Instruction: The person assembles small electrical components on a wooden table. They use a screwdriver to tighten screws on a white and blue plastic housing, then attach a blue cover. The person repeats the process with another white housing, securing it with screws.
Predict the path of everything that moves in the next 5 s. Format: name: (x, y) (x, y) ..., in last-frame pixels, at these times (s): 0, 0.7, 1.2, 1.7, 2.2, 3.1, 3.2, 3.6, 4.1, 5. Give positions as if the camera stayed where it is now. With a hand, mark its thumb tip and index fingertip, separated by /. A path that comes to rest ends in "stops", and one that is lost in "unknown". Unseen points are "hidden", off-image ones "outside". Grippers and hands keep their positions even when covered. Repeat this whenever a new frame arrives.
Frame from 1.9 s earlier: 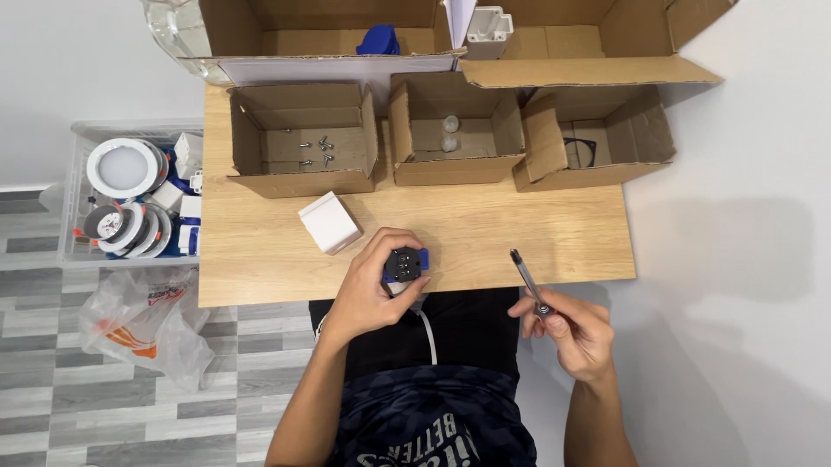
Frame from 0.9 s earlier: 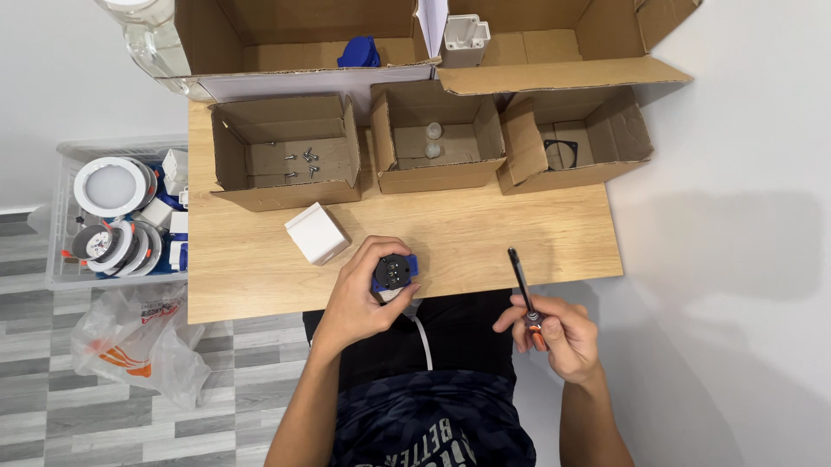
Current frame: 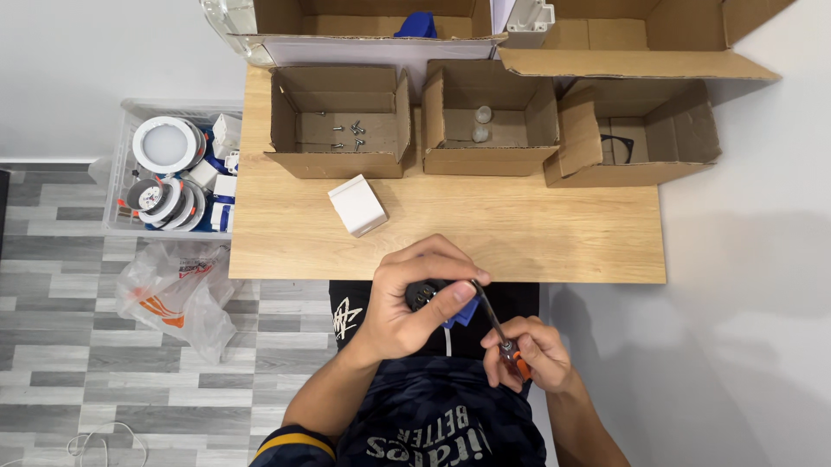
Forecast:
blue flip-lid socket with black back: (441, 301) (434, 320) (437, 322) (435, 322) (429, 310) (436, 219) (433, 219) (435, 222) stops
orange-handled screwdriver: (504, 341) (497, 344) (499, 346) (504, 338) (511, 326) (532, 232) (533, 233) (546, 238) stops
left hand: (471, 286)/(484, 281) (460, 301)/(478, 309) (462, 313)/(481, 313) (458, 313)/(476, 311) (444, 290)/(463, 294) (417, 206)/(445, 193) (414, 208)/(440, 191) (409, 203)/(452, 189) (415, 202)/(453, 196) (419, 202)/(461, 210)
right hand: (525, 342)/(486, 343) (518, 348)/(482, 344) (519, 350)/(483, 345) (519, 345)/(490, 330) (516, 336)/(500, 316) (526, 243)/(525, 229) (523, 247)/(523, 227) (440, 256)/(442, 214) (443, 222)/(442, 203) (461, 172)/(468, 219)

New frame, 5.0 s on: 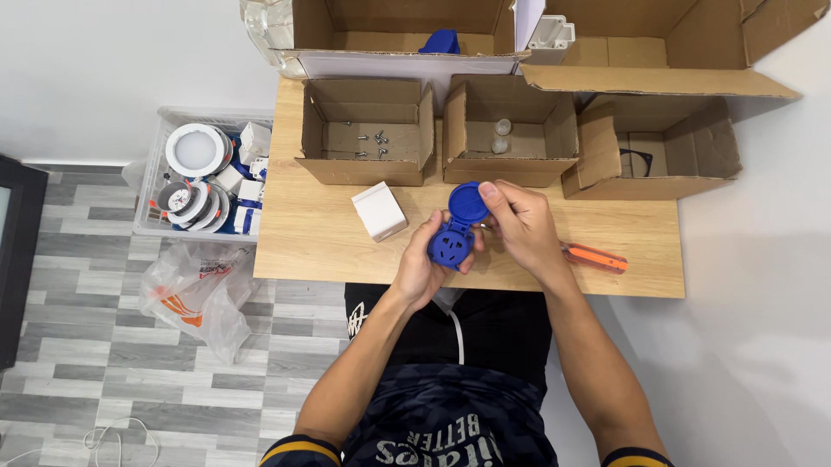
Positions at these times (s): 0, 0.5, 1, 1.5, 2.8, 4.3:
right hand: (482, 184)/(487, 229) (486, 185)/(490, 226) (486, 187)/(493, 227) (457, 252)/(467, 218) (450, 265)/(470, 219) (451, 263)/(471, 219)

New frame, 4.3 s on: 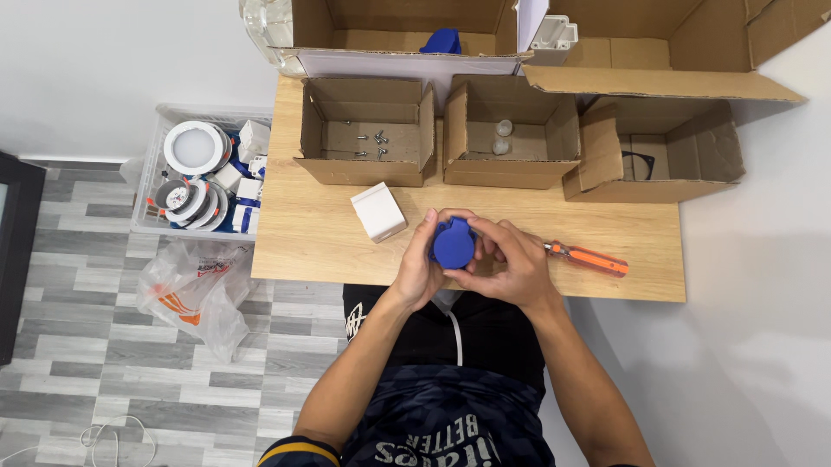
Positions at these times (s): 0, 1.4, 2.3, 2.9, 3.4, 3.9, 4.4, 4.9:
left hand: (428, 209)/(477, 216) (431, 210)/(477, 214) (439, 224)/(471, 222) (431, 215)/(471, 213) (430, 215)/(469, 214) (432, 220)/(470, 208) (430, 224)/(467, 208) (438, 220)/(469, 209)

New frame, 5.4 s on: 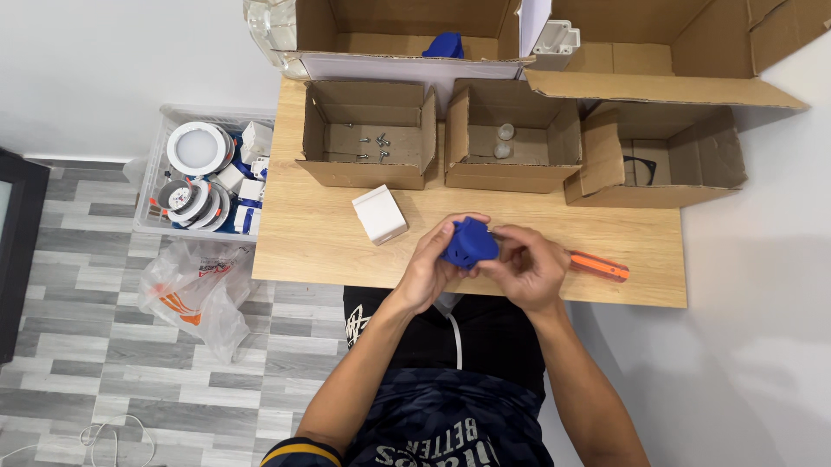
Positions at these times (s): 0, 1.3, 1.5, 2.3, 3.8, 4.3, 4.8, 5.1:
blue flip-lid socket with black back: (469, 243) (456, 236) (461, 236) (472, 235) (473, 228) (476, 226) stops
left hand: (450, 223)/(487, 217) (441, 222)/(475, 207) (452, 236)/(470, 208) (482, 266)/(467, 209) (478, 259)/(465, 207) (480, 255)/(464, 204) (470, 244)/(462, 207) (470, 243)/(465, 208)
right hand: (472, 258)/(496, 232) (464, 261)/(486, 233) (476, 253)/(490, 231) (490, 243)/(496, 222) stops

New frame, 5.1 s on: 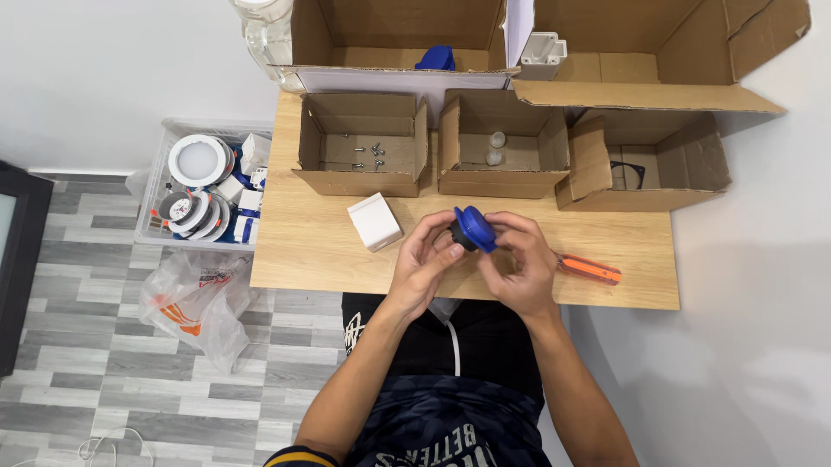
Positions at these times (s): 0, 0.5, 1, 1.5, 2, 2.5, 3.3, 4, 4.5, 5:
blue flip-lid socket with black back: (473, 230) (468, 229) (468, 232) (467, 234) (465, 233) (472, 185) (402, 66) hidden hidden hidden
white plastic housing: (375, 222) (375, 222) (375, 222) (375, 222) (375, 222) (375, 222) (375, 222) (382, 229) (393, 225) (439, 267)
left hand: (462, 248)/(457, 214) (452, 241)/(455, 207) (448, 238)/(457, 207) (449, 235)/(466, 209) (466, 257)/(464, 219) (485, 218)/(474, 173) (376, 95)/(378, 84) (397, 228)/(388, 207) (415, 244)/(411, 208) (445, 291)/(416, 280)
right hand: (482, 242)/(498, 241) (469, 250)/(488, 233) (463, 252)/(484, 230) (456, 253)/(487, 227) (456, 257)/(487, 218) (469, 254)/(534, 214) (461, 253)/(484, 215) (451, 255)/(458, 238) (452, 255)/(456, 240) (467, 261)/(463, 217)

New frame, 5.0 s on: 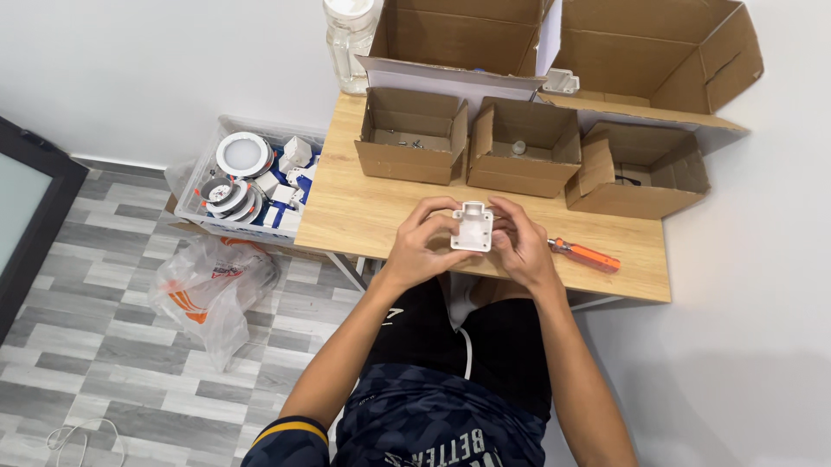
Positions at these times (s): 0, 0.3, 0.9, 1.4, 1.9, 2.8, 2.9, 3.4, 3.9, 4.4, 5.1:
white plastic housing: (473, 227) (490, 223) (486, 220) (481, 206) (487, 204) (491, 213) (490, 213) (490, 208) (495, 208) (490, 207) (484, 209)
left hand: (475, 249)/(453, 235) (485, 247)/(466, 231) (480, 233)/(480, 193) (481, 235)/(476, 185) (475, 230)/(473, 178) (468, 218)/(477, 192) (473, 224)/(477, 191) (475, 227)/(474, 183) (476, 238)/(474, 183) (478, 232)/(478, 188) (485, 234)/(483, 191)
right hand: (494, 229)/(491, 197) (503, 231)/(502, 188) (473, 240)/(497, 193) (488, 232)/(501, 190) (488, 236)/(509, 191) (480, 236)/(510, 199) (480, 237)/(508, 199) (497, 229)/(508, 189) (493, 233)/(514, 201) (485, 238)/(515, 199) (489, 237)/(503, 198)

